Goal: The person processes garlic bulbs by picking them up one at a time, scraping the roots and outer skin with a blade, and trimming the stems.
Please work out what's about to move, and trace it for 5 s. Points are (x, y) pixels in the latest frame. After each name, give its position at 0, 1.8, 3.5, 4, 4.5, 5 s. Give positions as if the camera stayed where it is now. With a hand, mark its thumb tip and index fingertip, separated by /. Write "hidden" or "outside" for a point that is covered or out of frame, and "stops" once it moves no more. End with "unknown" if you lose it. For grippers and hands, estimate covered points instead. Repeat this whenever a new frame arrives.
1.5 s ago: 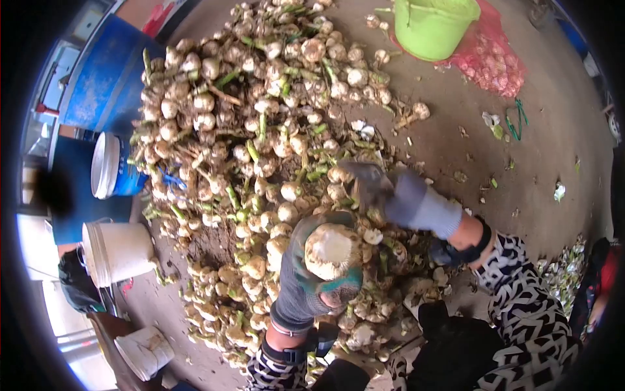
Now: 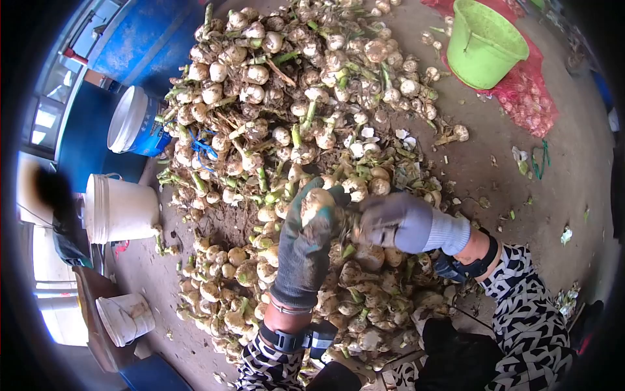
metal scraping blade: (357, 223) (411, 202) (428, 180) (414, 244) (416, 190) (434, 225)
garlic bulb: (317, 206) (417, 267) hidden hidden hidden hidden
garlic bulb: hidden hidden (381, 208) (401, 218) (428, 256) (401, 267)
left hand: (329, 217)/(324, 190) (428, 273)/(417, 228) (384, 232)/(381, 212) (417, 249)/(390, 198) (437, 302)/(417, 232) (396, 280)/(416, 251)
right hand: (368, 238)/(360, 233) (432, 218)/(430, 201) (430, 245)/(423, 244) (439, 229)/(438, 211) (420, 217)/(416, 215) (437, 240)/(433, 234)

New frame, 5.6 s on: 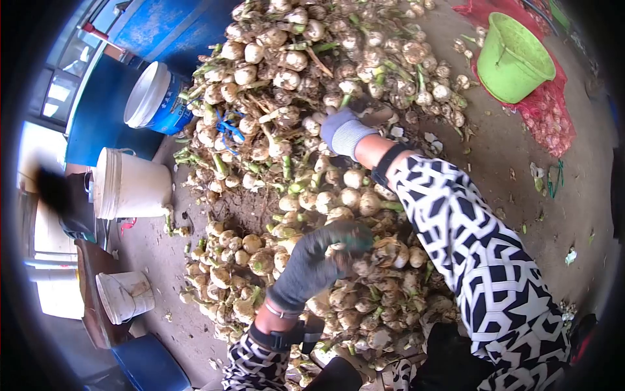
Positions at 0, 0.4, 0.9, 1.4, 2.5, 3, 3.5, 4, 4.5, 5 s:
metal scraping blade: (416, 156) (379, 114) (381, 276) (443, 185) hidden (371, 207) (375, 257) (433, 209) (371, 149) (341, 224)
garlic bulb: hidden (307, 168) (357, 244) (437, 313) hidden hidden hidden hidden hidden hidden
garlic bulb: hidden hidden hidden hidden hidden (293, 221) (348, 258) (371, 258) hidden hidden
left hand: (356, 257)/(362, 242) (298, 211)/(296, 183) (395, 291)/(340, 216) (429, 372)/(436, 262) (347, 258)/(348, 245) (315, 252)/(305, 195) (381, 305)/(349, 238) (385, 291)/(374, 233) (354, 296)/(349, 268) (313, 221)/(313, 195)
right hand: (332, 137)/(325, 128) (355, 154)/(351, 151) (423, 256)/(410, 236) (448, 214)/(447, 208) (358, 131)/(352, 116) (371, 230)/(362, 220) (406, 233)/(395, 215) (407, 251)/(397, 239) (390, 153)/(389, 146) (339, 238)/(326, 226)

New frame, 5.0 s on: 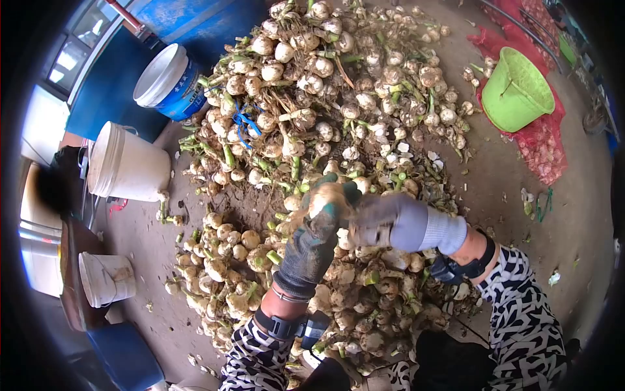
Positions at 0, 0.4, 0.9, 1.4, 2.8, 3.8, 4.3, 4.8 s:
metal scraping blade: (363, 220) (362, 273) (379, 255) (386, 300) (371, 188) (449, 248) (383, 230) (332, 200)
garlic bulb: (324, 198) (338, 236) (351, 246) (364, 263) (345, 234) stops
left hand: (341, 214)/(339, 192) (377, 271)/(347, 217) (385, 270)/(358, 230) (400, 299)/(386, 242) (297, 169)/(269, 151) (266, 167)/(246, 151) (306, 172)/(286, 160) (278, 195)/(274, 187)
right hand: (361, 233)/(348, 222) (398, 253)/(386, 233) (398, 248)/(397, 229) (411, 278)/(409, 255) (368, 204)/(376, 202) (437, 264)/(444, 251) (370, 247)/(378, 234) (323, 210)/(336, 200)

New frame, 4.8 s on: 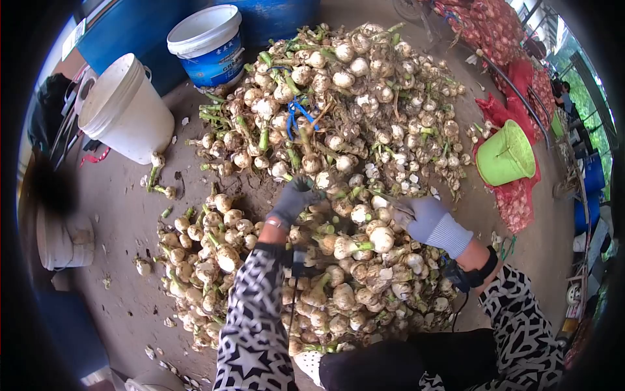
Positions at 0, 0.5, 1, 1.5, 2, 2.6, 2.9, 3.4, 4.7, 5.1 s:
metal scraping blade: (398, 206) (326, 263) (338, 254) (349, 244) (375, 220) (348, 222) (337, 242) (386, 202) (403, 213) (349, 247)
garlic bulb: hidden (317, 243) (357, 333) (298, 273) hidden hidden hidden hidden hidden hidden
garlic bulb: (279, 170) (279, 170) (279, 170) (279, 170) (279, 168) (312, 189) (331, 222) (343, 254) (385, 236) (385, 236)
garlic bulb: (311, 163) (311, 163) (311, 163) (311, 163) (311, 163) (311, 163) (311, 163) (311, 163) (328, 170) (352, 228)
left hand: (320, 193)/(315, 185) (331, 273)/(307, 229) (340, 310)/(337, 271) (303, 282)/(301, 254) (287, 174)/(272, 174) (318, 205)/(317, 175) (349, 257)/(332, 210) (366, 280)/(355, 234) (322, 176)/(323, 167) (357, 263)/(340, 220)
right hand: (394, 213)/(397, 207) (355, 253)/(349, 241) (373, 233)/(378, 230) (344, 261)/(343, 245) (370, 243)/(375, 248) (367, 231)/(368, 215) (365, 245)/(363, 225) (377, 232)/(378, 231) (399, 229)/(401, 226) (377, 248)/(376, 234)

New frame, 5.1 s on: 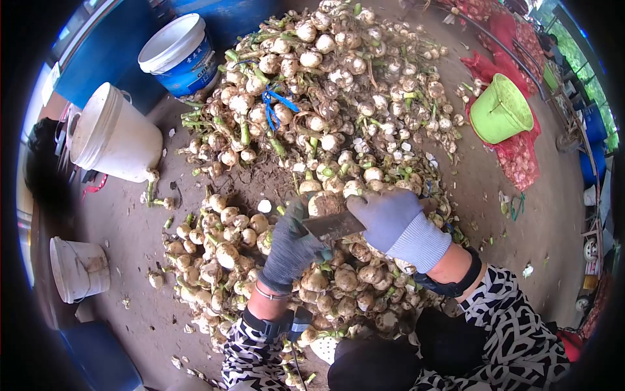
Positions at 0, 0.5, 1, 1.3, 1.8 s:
metal scraping blade: (333, 226) (392, 200) (365, 226) (388, 175) (408, 187)
garlic bulb: (325, 205) (360, 267) (331, 293) hidden hidden
left hand: (339, 241)/(319, 199) (356, 285)/(352, 229) (354, 322)/(356, 294) (318, 186)/(314, 163) (325, 168)/(320, 162)
right hand: (363, 223)/(359, 208) (382, 212)/(385, 205) (365, 234)/(368, 227) (385, 197)/(397, 203) (404, 195)/(404, 190)

